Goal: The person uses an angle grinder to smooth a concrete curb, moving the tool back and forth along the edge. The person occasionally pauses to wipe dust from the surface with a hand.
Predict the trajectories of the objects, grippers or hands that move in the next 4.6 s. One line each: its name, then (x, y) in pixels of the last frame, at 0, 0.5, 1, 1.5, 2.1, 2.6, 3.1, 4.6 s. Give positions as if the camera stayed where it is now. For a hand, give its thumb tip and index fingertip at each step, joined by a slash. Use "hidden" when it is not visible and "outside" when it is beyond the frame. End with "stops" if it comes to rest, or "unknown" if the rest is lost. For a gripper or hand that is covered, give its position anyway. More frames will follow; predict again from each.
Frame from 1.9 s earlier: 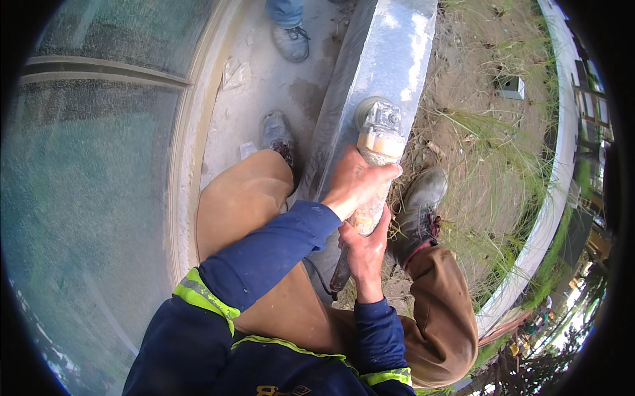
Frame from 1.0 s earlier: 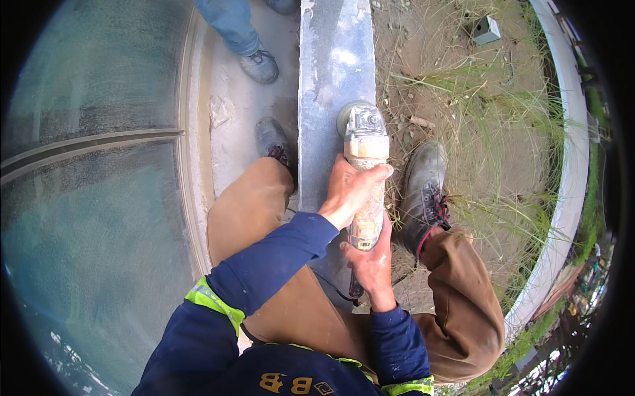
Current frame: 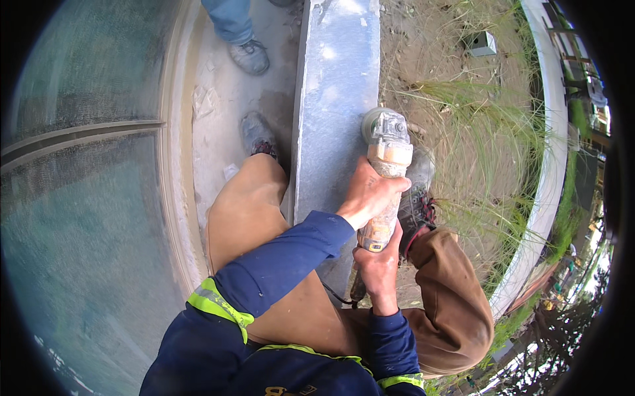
dusty orange angle grinder: (383, 190) (386, 189) (378, 192) (343, 194) (352, 196) (309, 169) (218, 164) (255, 156)
left hand: (406, 181)/(386, 166) (407, 180)/(387, 166) (398, 181)/(378, 166) (361, 179)/(358, 170) (368, 182)/(364, 172) (310, 139)/(319, 132) (173, 124)/(207, 107) (224, 112)/(258, 99)
right hand: (360, 250)/(391, 216) (359, 249)/(390, 216) (354, 253)/(383, 218) (338, 252)/(361, 213) (341, 254)/(368, 218) (381, 207)/(396, 182) (318, 44)/(326, 15) (358, 248)/(345, 232)

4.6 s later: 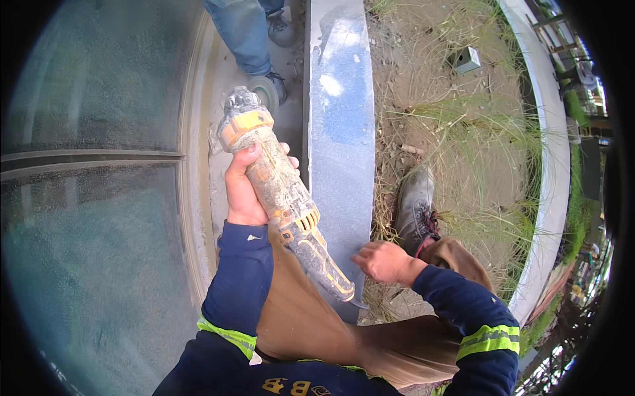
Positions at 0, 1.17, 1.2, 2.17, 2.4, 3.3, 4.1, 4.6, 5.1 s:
dusty orange angle grinder: (276, 183) (373, 210) (376, 208) (385, 210) (382, 224) (366, 226) (369, 231) stops
left hand: (250, 146)/(275, 136) (389, 195)/(386, 188) (393, 194)/(388, 186) (400, 192)/(382, 180) (398, 210)/(392, 197) (386, 213)/(380, 198) (387, 218)/(369, 202) stops
right hand: (368, 265)/(356, 251) (357, 268)/(385, 235) (360, 267)/(387, 235) (367, 263)/(395, 234) (364, 277)/(393, 249) (353, 283)/(384, 252) (354, 289)/(382, 259) stops

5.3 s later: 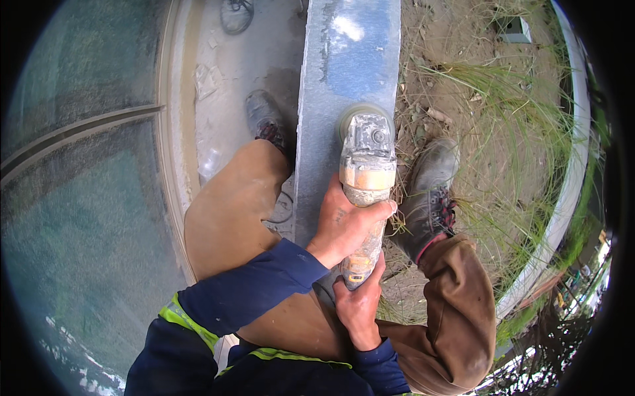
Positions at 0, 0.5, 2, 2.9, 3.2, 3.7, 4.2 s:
dusty orange angle grinder: (365, 213) (369, 215) (381, 216) (372, 211) (382, 217) (421, 193) (416, 197)
left hand: (394, 205)/(371, 178) (395, 207)/(370, 183) (403, 209)/(378, 185) (397, 204)/(370, 184) (404, 210)/(376, 190) (455, 190)/(450, 170) (451, 175)/(428, 150)
right hand: (341, 281)/(379, 248) (341, 281)/(382, 250) (348, 281)/(385, 252) (347, 281)/(383, 248) (352, 283)/(387, 252) (374, 252)/(418, 218) (380, 248)/(401, 224)

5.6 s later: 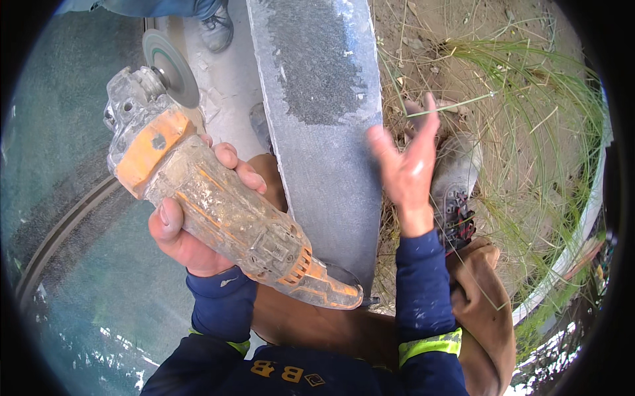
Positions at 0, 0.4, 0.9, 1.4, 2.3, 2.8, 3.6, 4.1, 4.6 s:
dusty orange angle grinder: (220, 203) (225, 197) (299, 184) (341, 227) (271, 192) (403, 223) (344, 201) stops
left hand: (151, 214)/(202, 131) (157, 210)/(212, 123) (275, 152)/(298, 110) (351, 209)/(354, 167) (249, 177)/(274, 132) (425, 234)/(408, 193) (373, 193)/(355, 160) (373, 193)/(354, 160) (373, 193)/(362, 160)
right hand: (367, 128)/(425, 98) (384, 110)/(432, 90) (404, 133)/(406, 113) (376, 191)/(396, 157) (397, 58)/(409, 25) (360, 287)/(409, 225) (323, 256)/(360, 203) (326, 260)/(364, 206) (325, 258)/(365, 208)

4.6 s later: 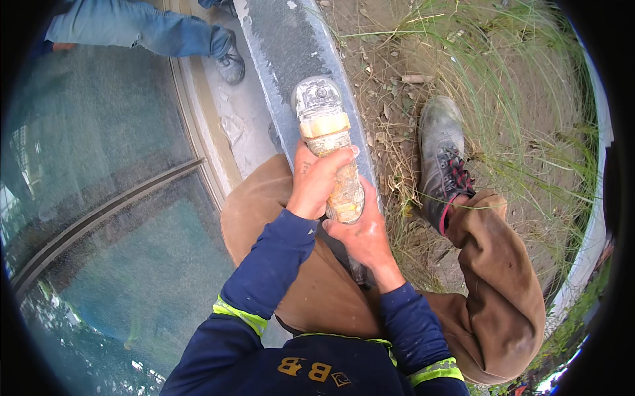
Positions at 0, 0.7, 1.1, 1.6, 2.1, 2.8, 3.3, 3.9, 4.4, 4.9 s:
dusty orange angle grinder: (334, 163) (333, 163) (331, 158) (332, 148) (331, 147) (334, 149) (328, 155) (330, 152) (331, 150) (332, 161)
left hand: (353, 150)/(342, 129) (352, 149)/(340, 129) (350, 144)/(336, 127) (349, 133)/(340, 117) (347, 134)/(334, 119) (349, 136)/(336, 118) (346, 141)/(332, 123) (347, 137)/(331, 120) (349, 136)/(336, 118) (351, 145)/(337, 127)
right hand: (328, 221)/(359, 175) (330, 221)/(358, 176) (329, 219)/(358, 172) (326, 212)/(358, 165) (323, 211)/(355, 163) (324, 214)/(354, 168) (324, 218)/(354, 171) (325, 217)/(354, 169) (328, 214)/(357, 168) (329, 221)/(358, 175)

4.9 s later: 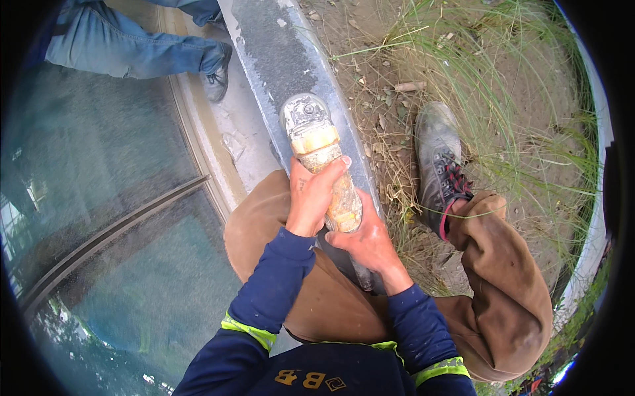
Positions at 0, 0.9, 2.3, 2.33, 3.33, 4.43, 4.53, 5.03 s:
dusty orange angle grinder: (328, 174) (340, 180) (387, 169) (387, 168) (374, 171) (377, 165) (360, 165) (353, 174)
left hand: (346, 159)/(331, 141) (360, 170)/(343, 148) (396, 151)/(372, 138) (395, 150)/(372, 138) (379, 155)/(359, 142) (383, 147)/(363, 135) (365, 147)/(350, 137) (359, 156)/(345, 143)
right hand: (330, 233)/(356, 187) (343, 237)/(368, 190) (373, 223)/(396, 188) (372, 223)/(396, 188) (364, 227)/(387, 192) (361, 224)/(389, 187) (353, 226)/(380, 187) (348, 231)/(374, 194)

